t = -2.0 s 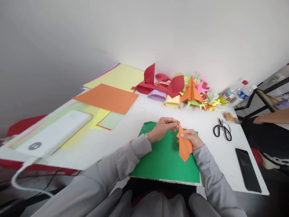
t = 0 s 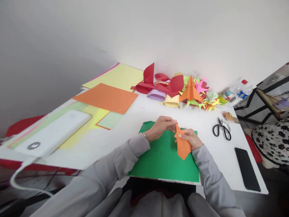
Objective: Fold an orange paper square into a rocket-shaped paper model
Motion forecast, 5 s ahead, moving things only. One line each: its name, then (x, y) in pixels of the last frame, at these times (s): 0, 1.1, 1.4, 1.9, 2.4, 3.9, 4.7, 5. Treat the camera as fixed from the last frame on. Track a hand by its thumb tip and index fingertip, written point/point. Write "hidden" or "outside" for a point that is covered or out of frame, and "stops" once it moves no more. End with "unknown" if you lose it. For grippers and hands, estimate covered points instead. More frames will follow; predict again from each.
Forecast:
orange paper rocket: (182, 142) (181, 144) (181, 144) (181, 145) (181, 148) (177, 149) (178, 151) (179, 151)
left hand: (179, 121)/(177, 126) (181, 129)/(177, 132) (181, 129)/(177, 132) (182, 134)/(177, 133) (184, 135)/(176, 136) (184, 139)/(180, 141) (184, 140)/(181, 142) (185, 142)/(182, 143)
right hand: (178, 135)/(176, 136) (177, 135)/(176, 137) (176, 136)/(176, 138) (176, 137)/(175, 138) (177, 140)/(177, 139) (184, 131)/(184, 133) (186, 129)/(186, 133) (185, 128)/(188, 134)

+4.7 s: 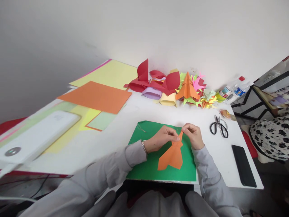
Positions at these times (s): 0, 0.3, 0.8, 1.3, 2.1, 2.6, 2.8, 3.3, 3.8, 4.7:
orange paper rocket: (174, 151) (175, 151) (174, 151) (175, 152) (176, 151) (176, 150) (177, 148) (177, 148) (176, 148) (176, 127)
left hand: (181, 140)/(177, 142) (181, 141)/(178, 143) (181, 140)/(178, 141) (181, 141)/(177, 143) (181, 140)/(178, 142) (182, 140)/(179, 141) (182, 142)/(177, 144) (182, 140)/(176, 143) (182, 143)/(175, 145) (175, 126)/(173, 130)
right hand: (182, 128)/(183, 132) (182, 127)/(184, 133) (178, 132)/(181, 135) (180, 129)/(185, 136) (177, 130)/(183, 137) (177, 130)/(184, 136) (180, 129)/(186, 135) (176, 132)/(181, 137) (177, 132)/(182, 137) (175, 129)/(182, 118)

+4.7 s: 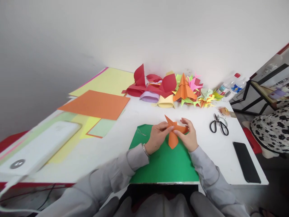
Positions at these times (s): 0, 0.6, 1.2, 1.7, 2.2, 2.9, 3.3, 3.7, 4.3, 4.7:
orange paper rocket: (175, 128) (174, 132) (175, 135) (175, 135) (174, 131) (177, 127) (177, 129) (176, 129) (174, 125) (172, 124)
right hand: (174, 130)/(181, 119) (172, 134)/(175, 125) (172, 135)/(175, 137) (172, 137)/(176, 139) (172, 140)/(174, 132) (175, 128)/(180, 121) (175, 130)/(180, 121) (174, 130)/(179, 122) (178, 128)/(178, 122) (179, 127)/(179, 121)

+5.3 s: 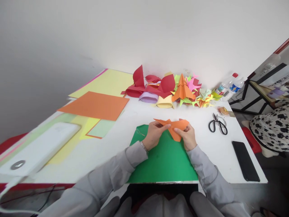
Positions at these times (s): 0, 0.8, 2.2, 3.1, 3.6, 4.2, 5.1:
orange paper rocket: (174, 126) (176, 129) (174, 126) (170, 122) (175, 126) (175, 139) (174, 140)
left hand: (172, 125)/(170, 123) (175, 129)/(174, 125) (171, 124)/(170, 121) (167, 120)/(166, 118) (170, 121)/(171, 123) (175, 129)/(174, 133) (176, 131)/(169, 136)
right hand: (176, 128)/(179, 120) (174, 130)/(180, 121) (175, 129)/(178, 121) (183, 127)/(184, 116) (176, 129)/(178, 124) (181, 126)/(178, 130) (170, 135)/(179, 138)

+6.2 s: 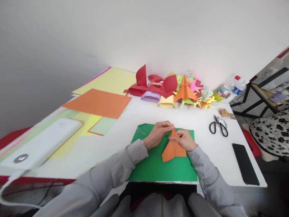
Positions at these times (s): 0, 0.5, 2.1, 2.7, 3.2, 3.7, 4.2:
orange paper rocket: (174, 144) (173, 145) (174, 142) (178, 128) (175, 124) stops
left hand: (175, 127)/(174, 130) (174, 126)/(172, 130) (174, 124)/(172, 130) (179, 136)/(178, 127) (174, 127)/(175, 124) (174, 126)/(174, 127) (175, 127)/(176, 128)
right hand: (169, 138)/(178, 140) (168, 140)/(179, 141) (171, 136)/(175, 140) (182, 131)/(179, 127) (174, 132)/(174, 124) (175, 131)/(173, 128) (177, 130)/(174, 129)

